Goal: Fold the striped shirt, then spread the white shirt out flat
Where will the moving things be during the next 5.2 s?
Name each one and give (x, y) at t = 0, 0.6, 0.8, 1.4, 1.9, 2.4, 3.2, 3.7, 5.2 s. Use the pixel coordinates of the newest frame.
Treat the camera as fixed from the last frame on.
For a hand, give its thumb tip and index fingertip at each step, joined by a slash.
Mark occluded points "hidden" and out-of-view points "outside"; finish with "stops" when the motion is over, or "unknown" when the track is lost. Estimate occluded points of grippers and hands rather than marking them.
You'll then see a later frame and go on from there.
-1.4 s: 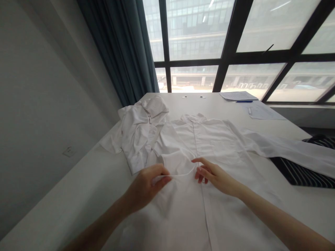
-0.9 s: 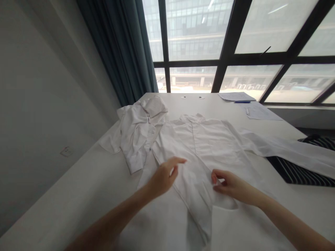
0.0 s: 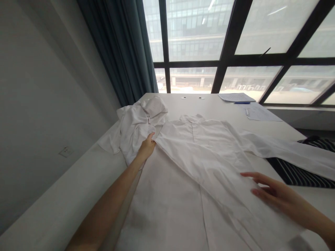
left hand: (154, 142)/(155, 133) (153, 145)/(160, 142) (160, 136)/(164, 134) (162, 134)/(166, 131) (172, 139)/(172, 132) (181, 149)/(182, 143) (183, 153)/(185, 145) (172, 139)/(172, 132) (182, 134)/(178, 128)
right hand: (251, 190)/(242, 176) (249, 192)/(251, 192) (227, 174)/(222, 170) (212, 206)/(207, 197) (216, 212)/(215, 215) (235, 192)/(236, 185) (245, 193)/(247, 189) (246, 195)/(240, 179) (213, 144)/(209, 139)

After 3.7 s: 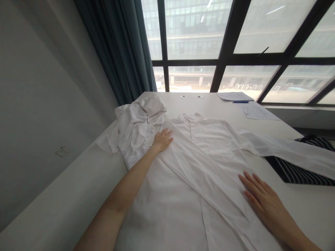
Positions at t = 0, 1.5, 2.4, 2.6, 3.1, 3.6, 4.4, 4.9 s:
white button-up shirt: (197, 177) (197, 174) (197, 171) (197, 171) (198, 171) (197, 170) (197, 173) (197, 178)
left hand: (171, 138)/(171, 131) (181, 134)/(178, 127) (181, 130)/(178, 124) (180, 130)/(177, 123) (181, 128)/(176, 122) (180, 127)/(175, 121) (171, 136)/(169, 129) (183, 162)/(187, 155)
right hand: (245, 194)/(239, 178) (212, 143)/(208, 138) (197, 132)/(196, 126) (199, 129)/(199, 125) (210, 126)/(210, 122) (213, 127)/(215, 123) (202, 175)/(194, 162) (221, 215)/(209, 197)

